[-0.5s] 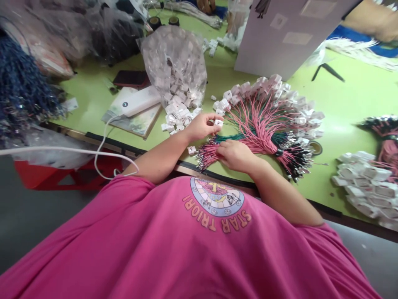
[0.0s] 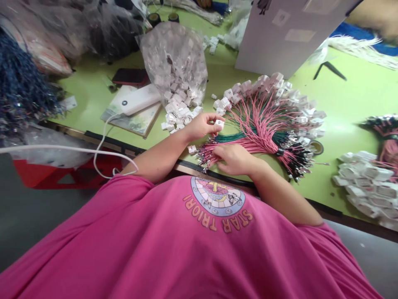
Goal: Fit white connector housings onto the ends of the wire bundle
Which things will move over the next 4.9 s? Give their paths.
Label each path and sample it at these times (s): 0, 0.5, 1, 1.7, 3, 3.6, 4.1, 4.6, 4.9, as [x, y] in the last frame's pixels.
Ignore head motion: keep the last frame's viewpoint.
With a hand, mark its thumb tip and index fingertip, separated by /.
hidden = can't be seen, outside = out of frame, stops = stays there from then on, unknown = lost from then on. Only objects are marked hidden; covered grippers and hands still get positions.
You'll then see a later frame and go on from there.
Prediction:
white connector housing: hidden hidden hidden hidden [211, 118] [221, 125] [224, 130] [220, 124] [221, 125]
left hand: [223, 129]/[224, 122] [224, 128]/[225, 122] [223, 128]/[224, 122] [228, 137]/[225, 128] [213, 119]/[214, 115] [225, 128]/[224, 123] [230, 136]/[227, 130] [224, 128]/[222, 122] [224, 128]/[222, 122]
right hand: [220, 161]/[216, 160] [231, 129]/[227, 130] [231, 130]/[234, 135] [225, 133]/[227, 138] [229, 137]/[227, 138] [233, 130]/[238, 134] [230, 131]/[234, 136] [235, 131]/[234, 129] [235, 129]/[236, 131]

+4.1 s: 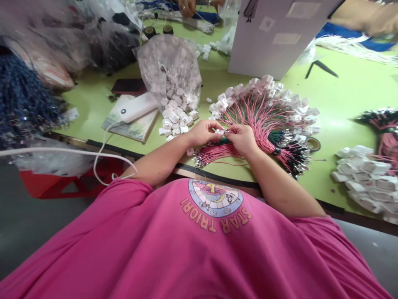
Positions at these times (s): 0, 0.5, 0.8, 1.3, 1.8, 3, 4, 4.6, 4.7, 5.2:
left hand: [225, 138]/[222, 132] [218, 130]/[217, 124] [219, 130]/[217, 124] [221, 129]/[216, 123] [225, 133]/[220, 128] [197, 121]/[196, 113] [221, 134]/[220, 127] [221, 137]/[220, 130] [222, 139]/[221, 131] [225, 139]/[222, 131]

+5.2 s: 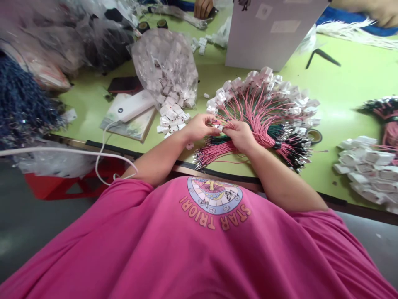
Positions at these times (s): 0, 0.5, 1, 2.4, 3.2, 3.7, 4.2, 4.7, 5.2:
white connector housing: [218, 128] [208, 119] [214, 126] hidden hidden hidden hidden hidden hidden
white connector housing: hidden hidden hidden [213, 123] [215, 125] [217, 124] [217, 126] [217, 125] [220, 102]
left hand: [223, 134]/[220, 126] [211, 122]/[210, 116] [219, 131]/[218, 124] [216, 123]/[216, 117] [221, 123]/[219, 122] [219, 127]/[220, 120] [221, 130]/[221, 122] [225, 131]/[222, 124] [220, 109]/[224, 104]
right hand: [223, 130]/[227, 134] [227, 126]/[232, 127] [226, 129]/[229, 132] [229, 125]/[236, 133] [224, 129]/[220, 134] [224, 132]/[225, 135] [225, 135]/[227, 137] [224, 129]/[225, 134] [220, 134]/[216, 136]

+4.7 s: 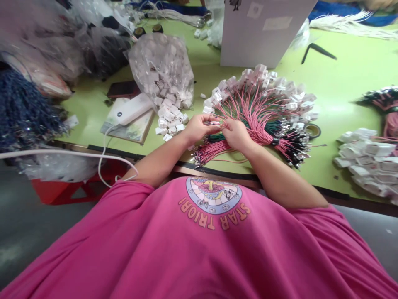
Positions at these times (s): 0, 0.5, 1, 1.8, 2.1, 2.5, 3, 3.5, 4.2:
white connector housing: [215, 124] [217, 101] hidden hidden hidden hidden hidden hidden hidden
left hand: [222, 129]/[219, 122] [217, 108]/[221, 103] [198, 133]/[199, 127] [216, 128]/[216, 123] [216, 125]/[215, 122] [216, 126]/[214, 124] [216, 127]/[214, 124] [217, 129]/[216, 123] [218, 133]/[218, 126]
right hand: [222, 128]/[223, 133] [218, 133]/[215, 135] [217, 130]/[217, 136] [222, 124]/[224, 129] [224, 126]/[225, 131] [225, 127]/[224, 134] [222, 128]/[220, 134] [222, 128]/[223, 134] [220, 129]/[223, 135]

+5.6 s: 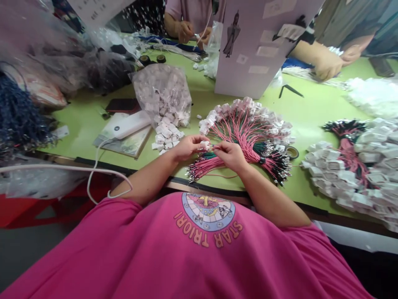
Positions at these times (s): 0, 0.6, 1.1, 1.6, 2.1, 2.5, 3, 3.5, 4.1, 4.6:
white connector housing: [205, 145] [205, 144] [207, 148] [206, 123] hidden hidden hidden hidden hidden hidden
white connector housing: hidden hidden hidden hidden hidden hidden [205, 143] [207, 147] [206, 151] [204, 144]
left hand: [208, 147]/[207, 142] [210, 151]/[208, 142] [214, 153]/[212, 147] [205, 128]/[208, 124] [186, 131]/[190, 121] [190, 142]/[194, 136] [209, 147]/[208, 137] [211, 153]/[210, 145] [213, 157]/[211, 154] [209, 148]/[206, 141]

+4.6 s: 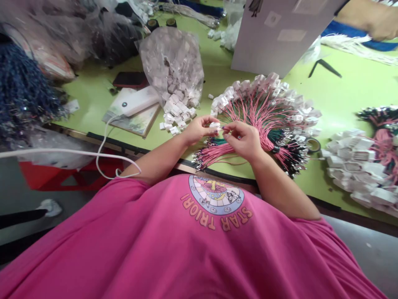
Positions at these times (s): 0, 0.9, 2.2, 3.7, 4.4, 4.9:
right hand: [225, 134]/[222, 131] [225, 136]/[228, 142] [220, 134]/[224, 141] [226, 130]/[225, 132] stops

